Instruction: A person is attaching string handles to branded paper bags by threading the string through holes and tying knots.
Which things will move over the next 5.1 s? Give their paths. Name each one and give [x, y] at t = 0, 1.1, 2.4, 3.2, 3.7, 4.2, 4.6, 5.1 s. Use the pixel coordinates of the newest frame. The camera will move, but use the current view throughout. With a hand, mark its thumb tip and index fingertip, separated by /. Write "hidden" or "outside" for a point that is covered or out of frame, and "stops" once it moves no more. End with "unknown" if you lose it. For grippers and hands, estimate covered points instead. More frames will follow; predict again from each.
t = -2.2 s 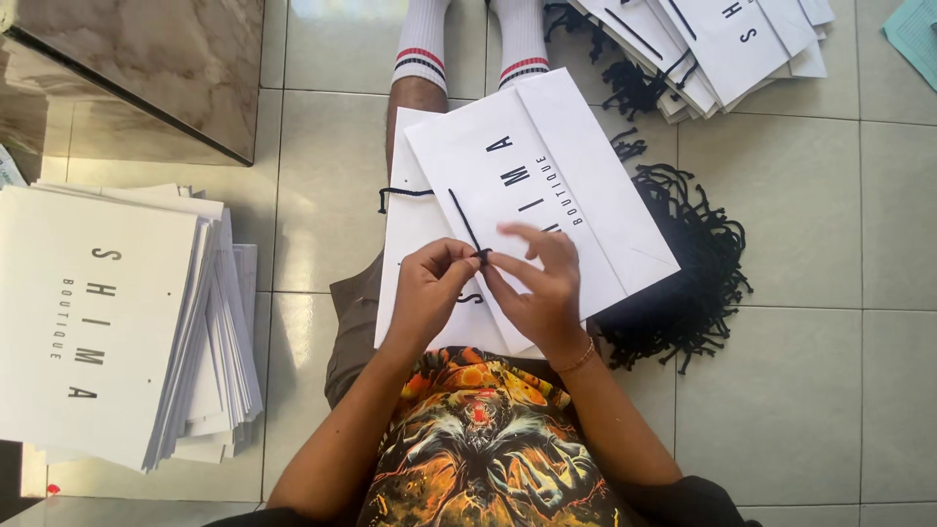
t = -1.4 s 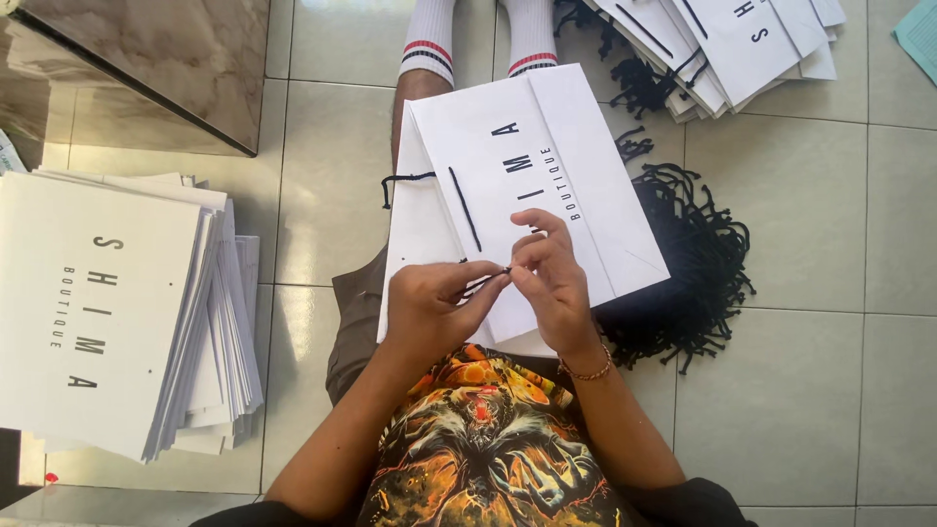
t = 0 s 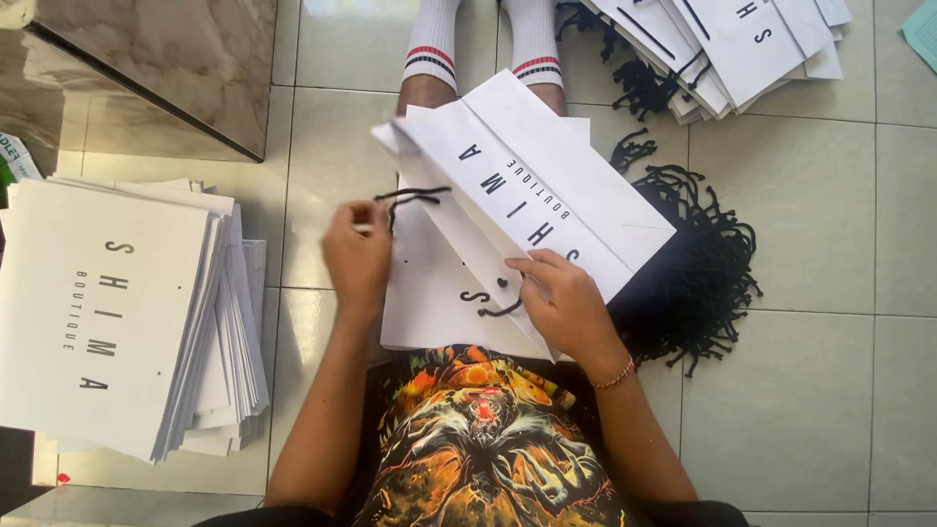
white SHIMA paper bag: [527, 209] [515, 190] [506, 195] [764, 12] stops
white SHIMA paper bag: [436, 285] [436, 285] [436, 285] [497, 235] [504, 225] [523, 221] [544, 245] [545, 244]
black string handle: [501, 305] [461, 218] [436, 206] hidden hidden hidden hidden hidden
black string handle: hidden hidden hidden hidden [659, 245] [654, 218] [595, 236] [569, 244]
left hand: [386, 207]/[381, 210] [471, 262]/[464, 239] [449, 241]/[438, 220] [426, 244]/[392, 219] [442, 247]/[439, 206] [463, 268]/[441, 240] [490, 307]/[466, 285] [485, 261]/[482, 248]
right hand: [526, 277]/[506, 266] [506, 286]/[484, 280] [543, 298]/[550, 274] [596, 241]/[610, 222] [669, 226]/[676, 222] [654, 211]/[659, 215] [531, 241]/[529, 234] [494, 260]/[490, 254]

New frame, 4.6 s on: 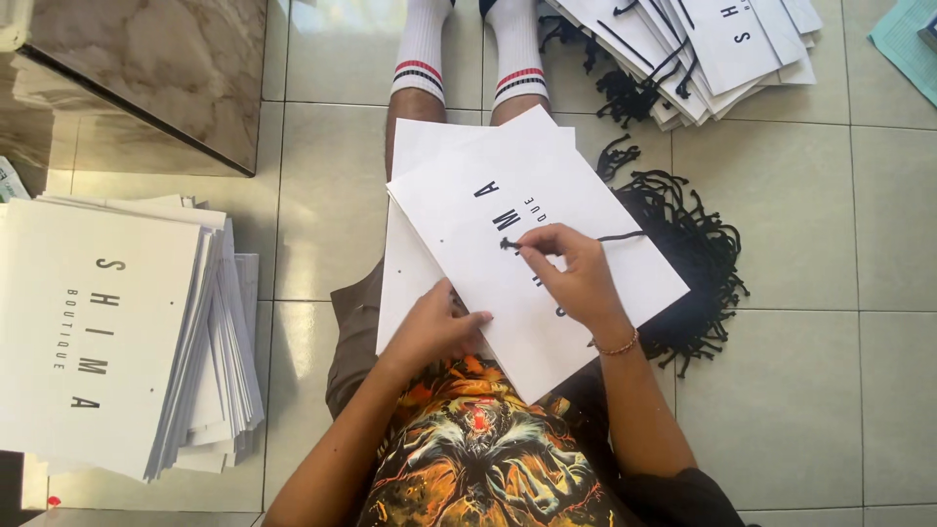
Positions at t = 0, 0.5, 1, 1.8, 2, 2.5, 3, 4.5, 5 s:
black string handle: [583, 242] [558, 250] [556, 250] [549, 248] [548, 247] [544, 253] [549, 252] [480, 231] [484, 234]
left hand: [483, 314]/[459, 293] [476, 269]/[473, 256] [466, 275]/[448, 238] [433, 258]/[422, 237] [433, 256]/[424, 235] [443, 251]/[443, 243] [448, 250]/[445, 253] [477, 256]/[467, 248] [461, 252]/[464, 254]
right hand: [521, 248]/[519, 241] [485, 267]/[482, 262] [469, 273]/[466, 269] [444, 235]/[449, 238] [443, 239]/[446, 237] [450, 253]/[447, 247] [456, 254]/[449, 246] [474, 251]/[462, 234] [469, 254]/[475, 254]

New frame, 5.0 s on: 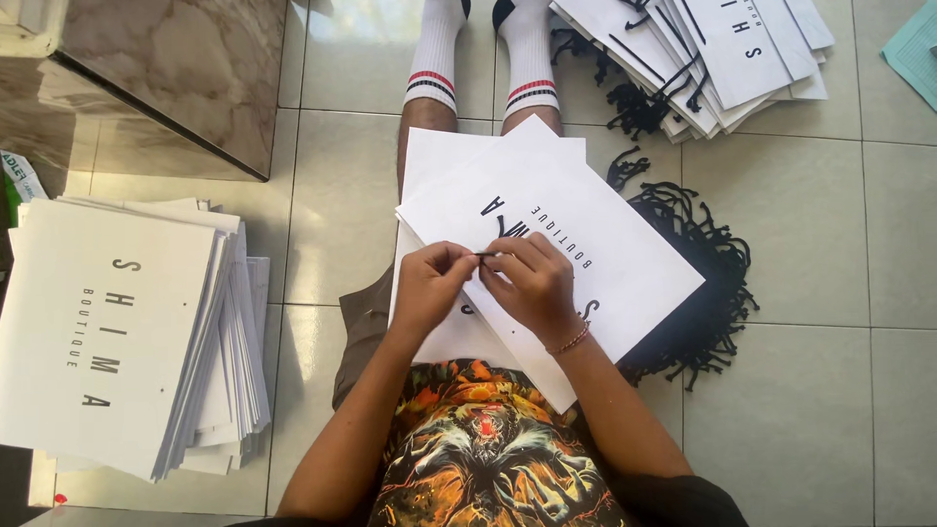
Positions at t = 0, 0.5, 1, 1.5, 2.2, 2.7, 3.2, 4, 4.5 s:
white SHIMA paper bag: [550, 259] [550, 259] [550, 259] [532, 247] [544, 228] stops
black string handle: [495, 242] [492, 242] [486, 253] [577, 233] [501, 235] stops
left hand: [472, 259]/[475, 260] [473, 266]/[473, 259] [473, 262]/[475, 257] [457, 268]/[424, 243] [505, 279]/[499, 257] [492, 278]/[484, 252] [480, 285]/[467, 275] [480, 279]/[476, 262] [485, 285]/[487, 281]
right hand: [480, 261]/[485, 262] [488, 252]/[482, 252] [486, 249]/[480, 257] [737, 235]/[738, 222] [509, 275]/[506, 266] [496, 284]/[495, 273] [491, 283]/[489, 281] stops

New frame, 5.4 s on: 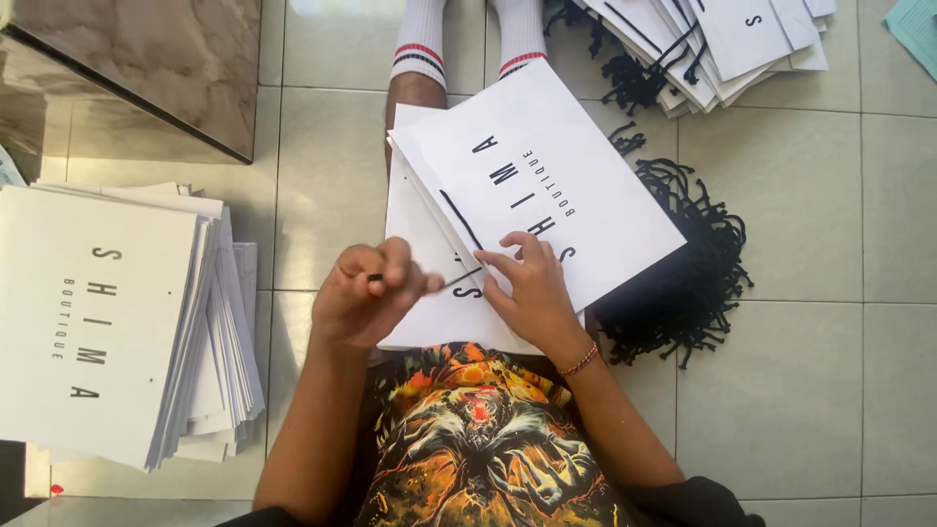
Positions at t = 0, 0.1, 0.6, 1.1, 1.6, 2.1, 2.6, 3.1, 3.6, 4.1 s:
white SHIMA paper bag: [537, 201] [536, 200] [531, 199] [531, 199] [531, 199] [531, 199] [523, 203] [523, 241] [494, 232] [536, 238]
black string handle: [471, 242] [466, 235] [466, 236] [468, 239] [467, 236] [463, 235] [458, 230] [421, 214] [380, 198] [394, 212]
black string handle: hidden hidden hidden hidden hidden hidden hidden hidden [616, 215] [574, 224]
left hand: [367, 279]/[376, 292] [424, 250]/[447, 253] [462, 246]/[461, 235] [476, 260]/[482, 262] [487, 277]/[489, 267] [485, 270]/[487, 257] [459, 259]/[449, 235] [371, 204]/[383, 206] [425, 236]/[410, 227] [458, 287]/[436, 288]
right hand: [487, 273]/[480, 255] [481, 281]/[471, 251] [494, 266]/[474, 264] [481, 262]/[489, 265] [505, 262]/[497, 263] [506, 257]/[498, 262] [623, 157]/[638, 146] [595, 188]/[602, 166] [605, 217]/[619, 200] [563, 238]/[569, 224]

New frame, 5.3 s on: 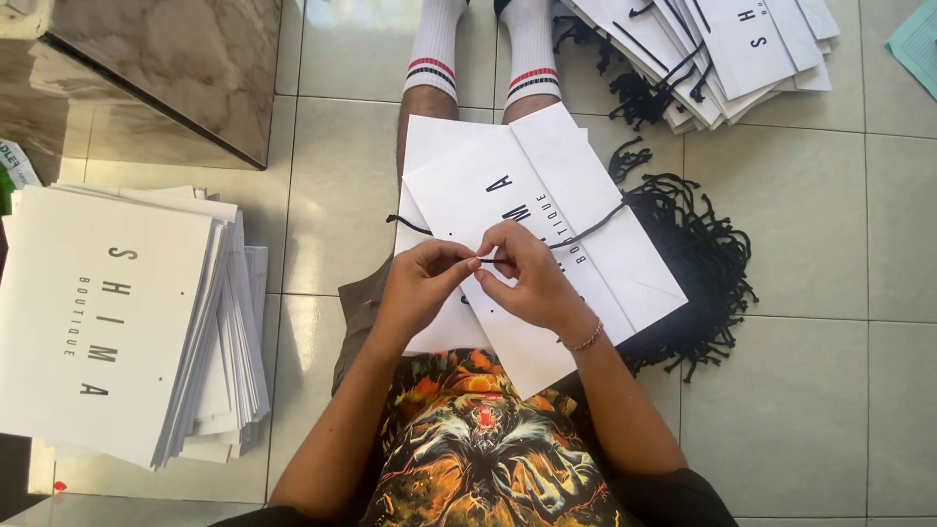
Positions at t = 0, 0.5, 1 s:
left hand: [478, 265]/[475, 255] [459, 266]/[444, 243] [442, 249]/[434, 228]
right hand: [480, 274]/[478, 254] [466, 264]/[460, 260] [455, 226]/[459, 229]

